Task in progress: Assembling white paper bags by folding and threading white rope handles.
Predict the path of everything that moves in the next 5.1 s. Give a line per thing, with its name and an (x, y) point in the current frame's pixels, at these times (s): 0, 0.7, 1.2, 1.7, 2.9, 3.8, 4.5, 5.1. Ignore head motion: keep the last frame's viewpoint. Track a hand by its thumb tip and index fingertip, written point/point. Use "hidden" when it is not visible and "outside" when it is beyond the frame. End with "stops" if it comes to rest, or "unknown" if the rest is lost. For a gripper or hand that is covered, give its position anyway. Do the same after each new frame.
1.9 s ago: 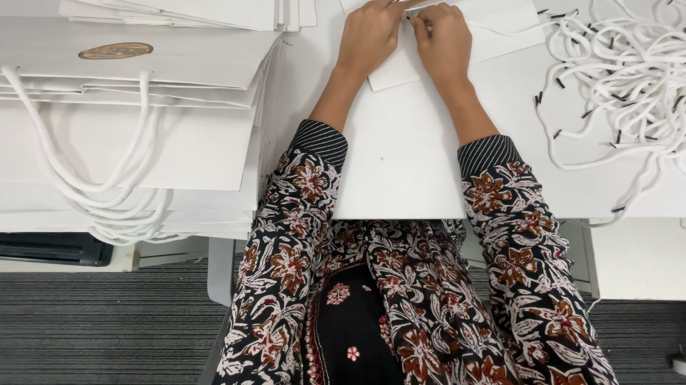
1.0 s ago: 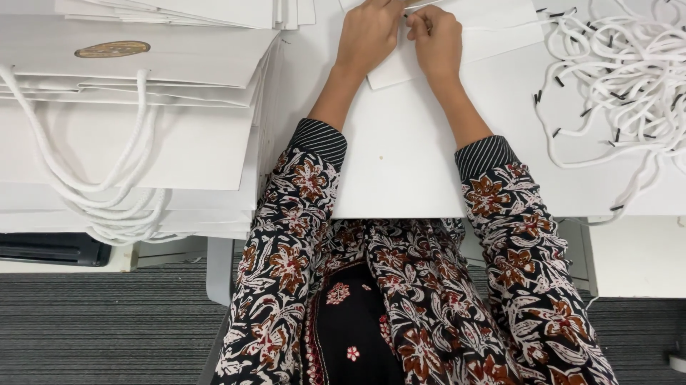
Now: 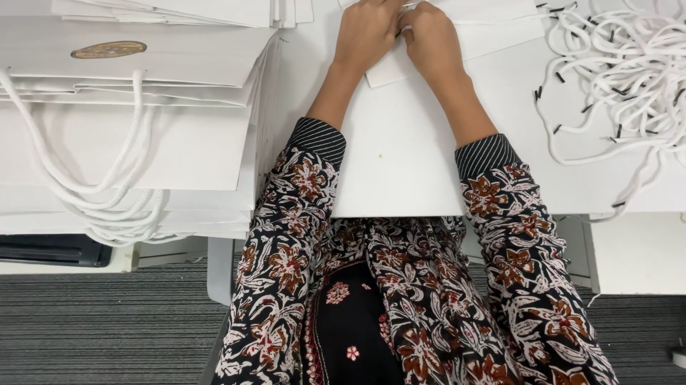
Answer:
left hand: (395, 12)/(401, 3) (393, 11)/(398, 4) (396, 10)/(398, 3) (393, 12)/(395, 8) (399, 12)/(396, 7) (402, 11)/(398, 11) (399, 6)/(394, 12) (407, 5)/(399, 15)
right hand: (407, 31)/(400, 26) (408, 16)/(411, 20) (407, 14)/(410, 23) (406, 13)/(409, 26) (405, 13)/(406, 21) (405, 9)/(404, 16) outside/(408, 13) outside/(406, 22)

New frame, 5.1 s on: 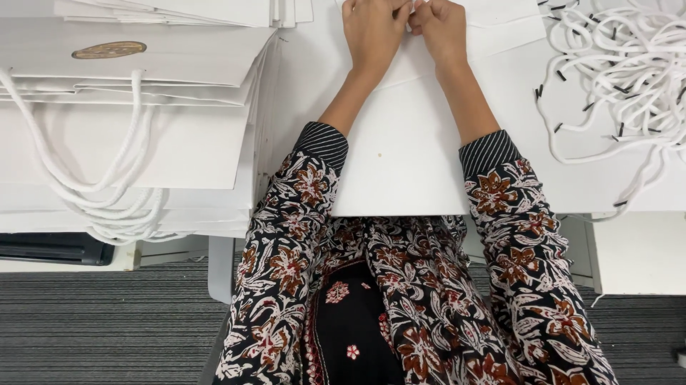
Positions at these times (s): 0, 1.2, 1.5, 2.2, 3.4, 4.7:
white paper bag with oval logo: (454, 30) (442, 37) (440, 36) (445, 27) (446, 27) (439, 42)
white rope handle with black tips: (488, 25) (454, 50) (470, 58) (507, 37) (499, 50) (444, 40)
left hand: (410, 4)/(402, 14) (414, 2)/(410, 1) (425, 10)/outside (406, 12)/(386, 3) (410, 14)/(383, 8) (395, 4)/(383, 7)
right hand: outside/(409, 21) (437, 24)/(438, 36) (458, 20)/(453, 33) outside outside outside/(479, 4)

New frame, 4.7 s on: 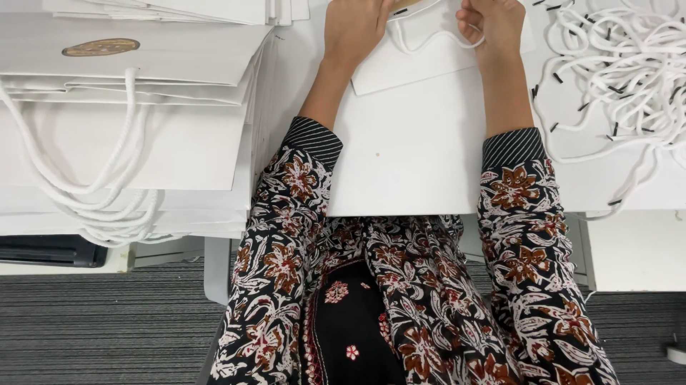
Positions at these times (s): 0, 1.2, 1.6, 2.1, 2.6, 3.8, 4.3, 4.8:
white paper bag with oval logo: (434, 35) (438, 36) (436, 36) (436, 36) (442, 29) (431, 31) (450, 42) (431, 56)
left hand: outside (407, 0)/(388, 3) (408, 0)/(389, 5) outside/(389, 2) (414, 14)/(385, 17) (400, 6)/outside outside/(388, 7) (457, 56)/(419, 62)
right hand: outside outside outside outside outside outside/(501, 15) outside/(522, 3) outside

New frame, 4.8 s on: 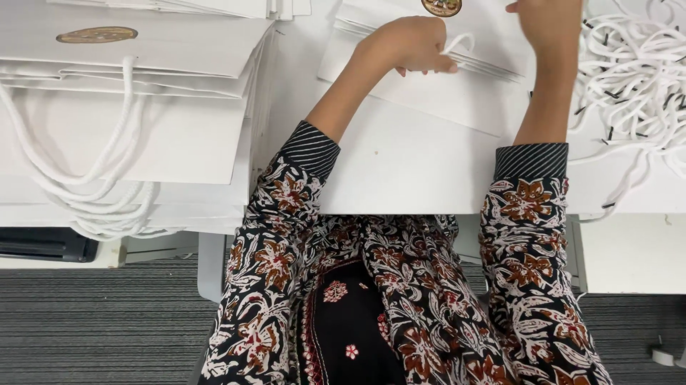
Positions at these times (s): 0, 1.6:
white paper bag with oval logo: (434, 59) (407, 68)
right hand: outside (455, 72)/(454, 47)

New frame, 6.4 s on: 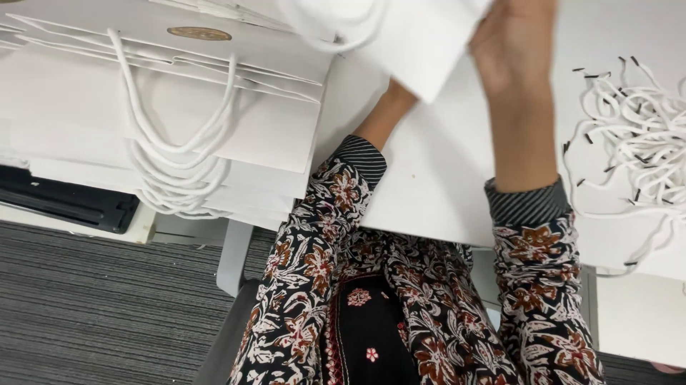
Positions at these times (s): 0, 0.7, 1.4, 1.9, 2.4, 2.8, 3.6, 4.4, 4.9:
white paper bag with oval logo: (402, 27) (167, 115) (158, 115) stops
white rope handle with black tips: (332, 48) (135, 230) stops
white paper bag with oval logo: hidden hidden (322, 18) outside (400, 13) (489, 28) (481, 66) (456, 86) (453, 79)
left hand: (453, 52)/(441, 64) (468, 53)/(450, 68) (471, 57)/(454, 70) (474, 59)/(456, 71) (468, 64)/(459, 65) (438, 28)/(438, 21) (422, 41)/(420, 26) (470, 96)/(466, 48) (466, 83)/(462, 44)
right hand: outside (293, 92)/(310, 52) (327, 30)/(332, 8) (310, 34)/(307, 0) unknown

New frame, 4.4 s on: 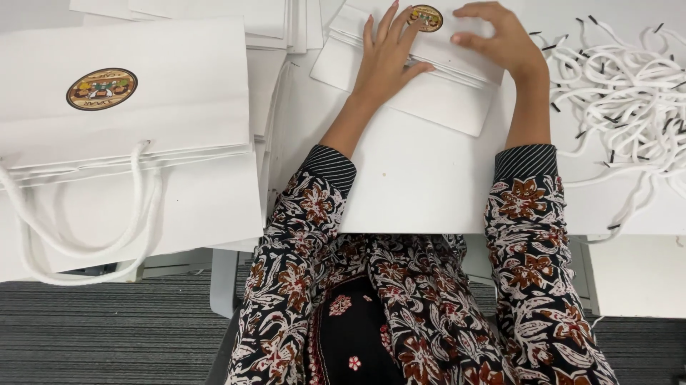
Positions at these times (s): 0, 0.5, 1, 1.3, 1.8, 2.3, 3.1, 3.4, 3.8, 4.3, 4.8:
white paper bag with oval logo: (418, 62) (413, 55) (413, 55) (411, 52) (410, 45) (408, 43) (413, 40) (413, 41) (416, 46) (433, 51) (436, 54)
white rope handle with black tips: hidden hidden hidden hidden hidden hidden (546, 61) (545, 62) (596, 40) (476, 83) (473, 84)
left hand: (433, 70)/(421, 20) (428, 57)/(416, 17) (426, 54)/(414, 17) (417, 38)/(404, 9) (391, 15)/(406, 21) (385, 10)/(391, 20) (387, 10)/(392, 17) (386, 9)/(394, 10) (390, 20)/(392, 25) (402, 29)/(404, 17) (402, 31)/(407, 12)
right hand: (457, 37)/(462, 12) (444, 60)/(449, 36) (448, 56)/(449, 35) (446, 51)/(451, 32) (460, 16)/(464, 25) (444, 31)/(449, 36) (569, 43)/(565, 27) (551, 56)/(555, 41) outside/(605, 0) (407, 12)/(404, 10) (402, 16)/(400, 16)

